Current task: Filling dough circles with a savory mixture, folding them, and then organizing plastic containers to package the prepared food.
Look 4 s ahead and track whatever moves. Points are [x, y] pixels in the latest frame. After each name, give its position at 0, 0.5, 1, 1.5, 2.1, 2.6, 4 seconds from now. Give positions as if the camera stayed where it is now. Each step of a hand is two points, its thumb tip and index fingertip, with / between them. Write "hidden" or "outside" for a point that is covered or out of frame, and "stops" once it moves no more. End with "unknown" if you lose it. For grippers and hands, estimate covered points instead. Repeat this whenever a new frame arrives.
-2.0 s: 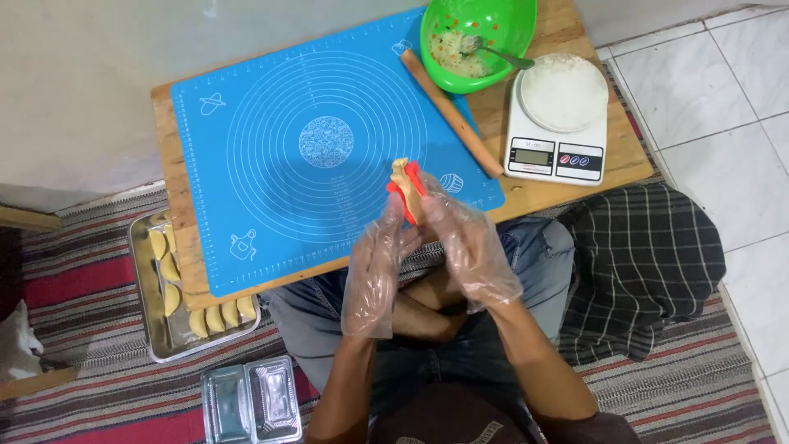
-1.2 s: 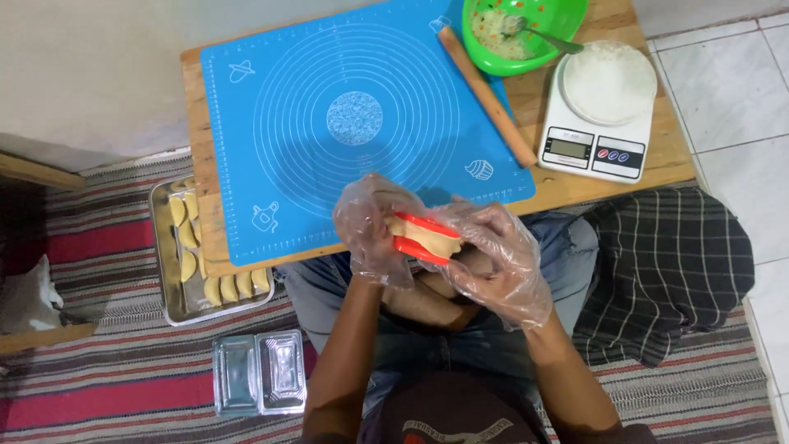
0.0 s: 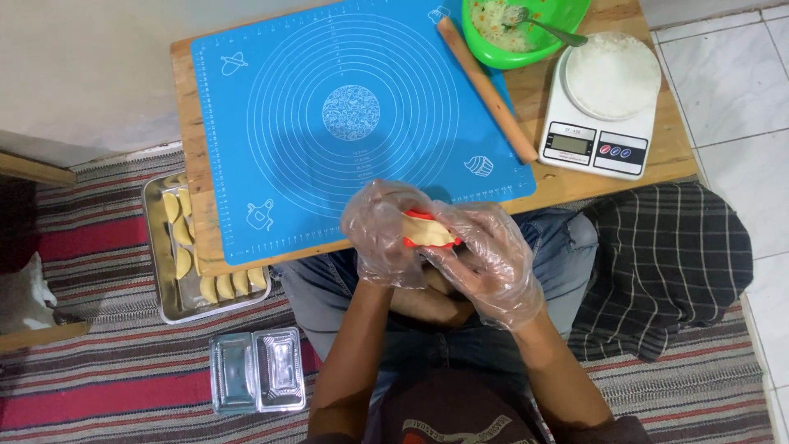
red dumpling mold: [428, 231] [418, 222] [410, 224] [403, 222] [422, 200] [420, 214] [409, 195]
folded dough dumpling: [427, 231] [419, 225] [413, 225] [406, 222] [422, 188] hidden hidden
left hand: [366, 207]/[408, 197] [366, 208]/[405, 194] [406, 205]/[385, 180] [386, 194]/[367, 165] [394, 206]/[409, 169] [410, 242]/[421, 214] [406, 192]/[407, 172]
right hand: [426, 243]/[435, 211] [427, 244]/[440, 205] [419, 238]/[423, 205] [420, 239]/[425, 206] [429, 226]/[450, 196] [423, 221]/[418, 200] [447, 231]/[447, 222]

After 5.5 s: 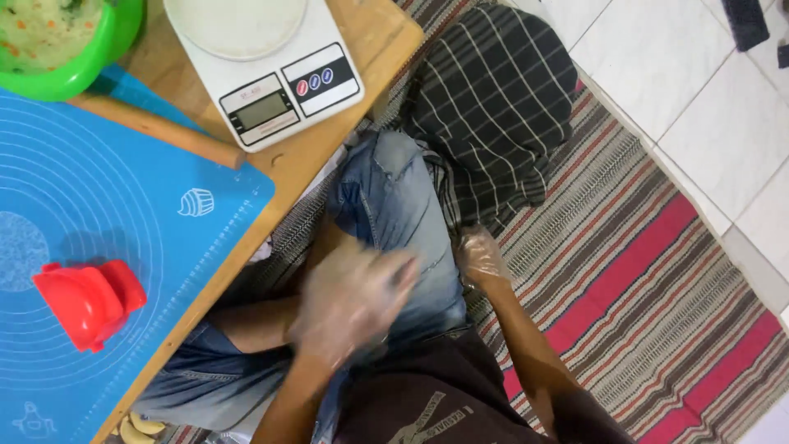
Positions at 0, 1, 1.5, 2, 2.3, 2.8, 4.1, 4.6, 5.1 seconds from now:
red dumpling mold: [89, 302] [89, 302] [89, 302] [89, 302] [84, 296] [69, 302] [10, 338] [32, 347] [63, 327]
black checked cloth: [491, 111] [501, 78] [486, 122] [506, 104] stops
left hand: [408, 270]/[409, 266] [558, 135]/[545, 136] [484, 266]/[478, 261] [173, 291]/[160, 321] [115, 296]/[115, 333] [24, 347]/[48, 332] outside [15, 401]/[2, 355] [2, 422]/outside
right hand: [454, 239]/[453, 246] [504, 196]/[491, 191] [512, 278]/[514, 280] [454, 276]/[461, 287] [233, 291]/[223, 262] [46, 335]/[89, 299] [2, 388]/[27, 388] [24, 392]/[17, 380] [42, 372]/[53, 347]

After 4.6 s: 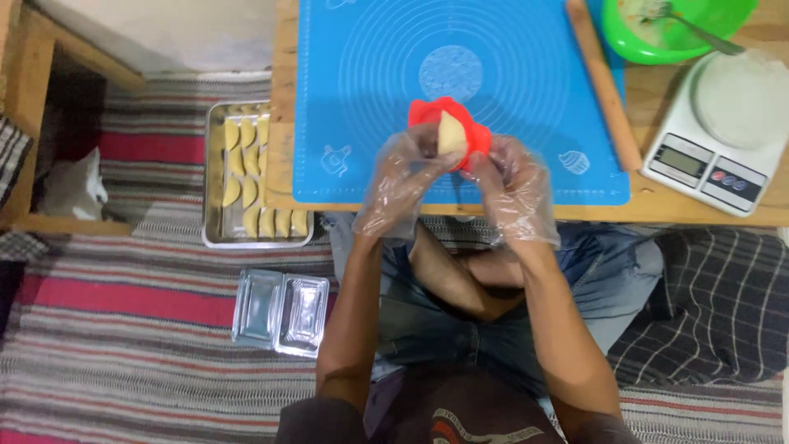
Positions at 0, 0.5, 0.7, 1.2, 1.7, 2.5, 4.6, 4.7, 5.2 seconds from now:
red dumpling mold: [449, 133] [441, 137] [433, 137] [434, 127] [441, 131] [448, 134] hidden [375, 101] [370, 88]
folded dough dumpling: [451, 134] [421, 137] [359, 143] [195, 203] [223, 219] [231, 219] stops
stack of clear plastic containers: [281, 312] [281, 312] [281, 312] [281, 312] [281, 312] [281, 312] [281, 312] [281, 312] [255, 284]
left hand: [477, 154]/[458, 123] [431, 152]/[414, 123] [374, 151]/[345, 124] [201, 204]/[207, 219] [198, 214]/[196, 221] [221, 228]/[221, 230] [290, 380]/[280, 379] [286, 366]/[277, 375] [271, 339]/[286, 343]
right hand: [467, 153]/[463, 143] [443, 150]/[446, 143] [453, 141]/[466, 129] [456, 129]/[467, 117] [457, 132]/[470, 122] [465, 135]/[475, 129] unknown

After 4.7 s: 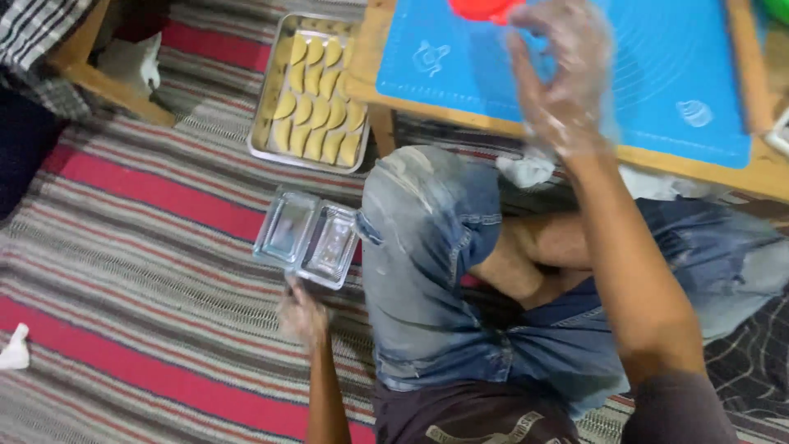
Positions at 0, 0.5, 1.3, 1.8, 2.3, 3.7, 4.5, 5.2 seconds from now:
red dumpling mold: [483, 6] outside outside outside outside outside outside outside
metal tray of dumplings: [313, 94] [313, 94] [307, 95] [269, 104] [204, 58] [302, 100] stops
stack of clear plastic containers: [308, 237] [289, 202] [263, 286] [270, 291] [272, 286] [387, 89] [466, 252] [521, 248]
left hand: [308, 284]/[298, 289] [293, 260]/[306, 270] [243, 319]/[248, 319] [258, 335]/[263, 330] [265, 327]/[270, 324] [318, 101]/[344, 118] [505, 16]/[444, 15] outside
right hand: [506, 32]/[509, 24] [420, 177]/[419, 171] [332, 154]/[341, 146] [292, 160]/[284, 143] [257, 142]/[246, 116] [462, 141]/[453, 101] [542, 270]/[537, 272] [669, 287]/[645, 228]

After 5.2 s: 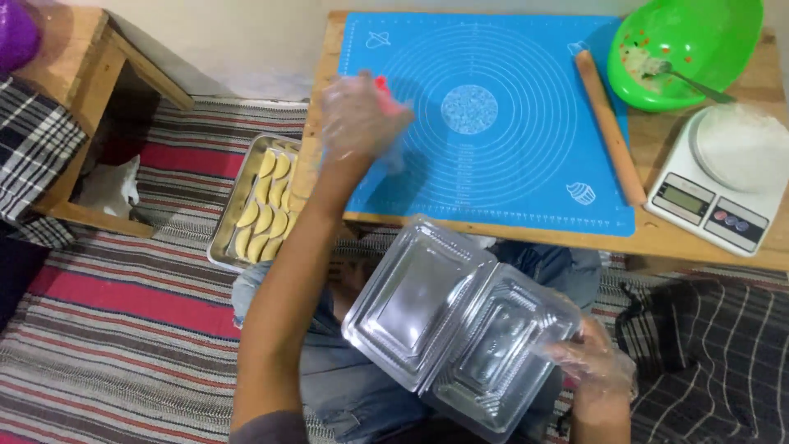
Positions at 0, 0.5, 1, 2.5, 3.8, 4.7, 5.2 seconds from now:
red dumpling mold: [382, 96] [202, 349] [274, 384] stops
stack of clear plastic containers: [459, 327] [418, 169] [375, 132] [402, 130] [389, 132] [405, 138] [416, 143]
left hand: [393, 104]/[372, 109] [218, 333]/[189, 356] [194, 300]/[207, 293] [438, 138]/[433, 157] [446, 184]/[432, 179] [424, 186]/[421, 190] [425, 196]/[425, 194]
right hand: [585, 352]/[555, 300] [507, 208]/[471, 214] [411, 189]/[428, 139] [437, 171]/[452, 150] [425, 189]/[430, 158] [431, 193]/[447, 137] [440, 202]/[442, 163]

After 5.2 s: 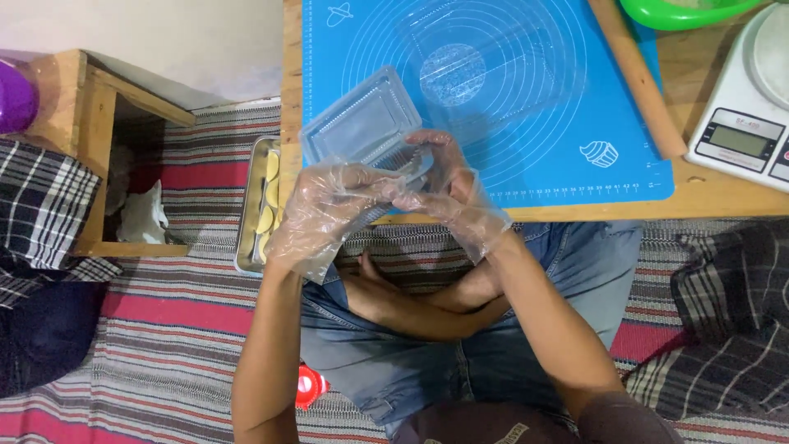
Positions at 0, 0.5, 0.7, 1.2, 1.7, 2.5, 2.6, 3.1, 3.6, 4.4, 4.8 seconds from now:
stack of clear plastic containers: [367, 146] [367, 145] [369, 146] [369, 146] [379, 134] [382, 124] [382, 122] [382, 119] [379, 123] [373, 130] [370, 132]
left hand: [384, 206]/[386, 203] [397, 192]/[385, 193] [406, 180]/[396, 183] [407, 167]/[401, 173] [413, 152]/[404, 160] [400, 160]/[376, 180] [400, 164]/[376, 185] [407, 160]/[378, 192] [412, 159]/[390, 185] [410, 188]/[394, 208] [406, 187]/[391, 207]
right hand: [408, 206]/[408, 157] [410, 201]/[407, 136] [406, 198]/[406, 134] [420, 199]/[412, 135] [392, 204]/[426, 121] [380, 210]/[427, 126] [379, 211]/[425, 127] [377, 213]/[414, 132] [379, 219]/[408, 142] [392, 206]/[411, 145] [397, 205]/[413, 143]

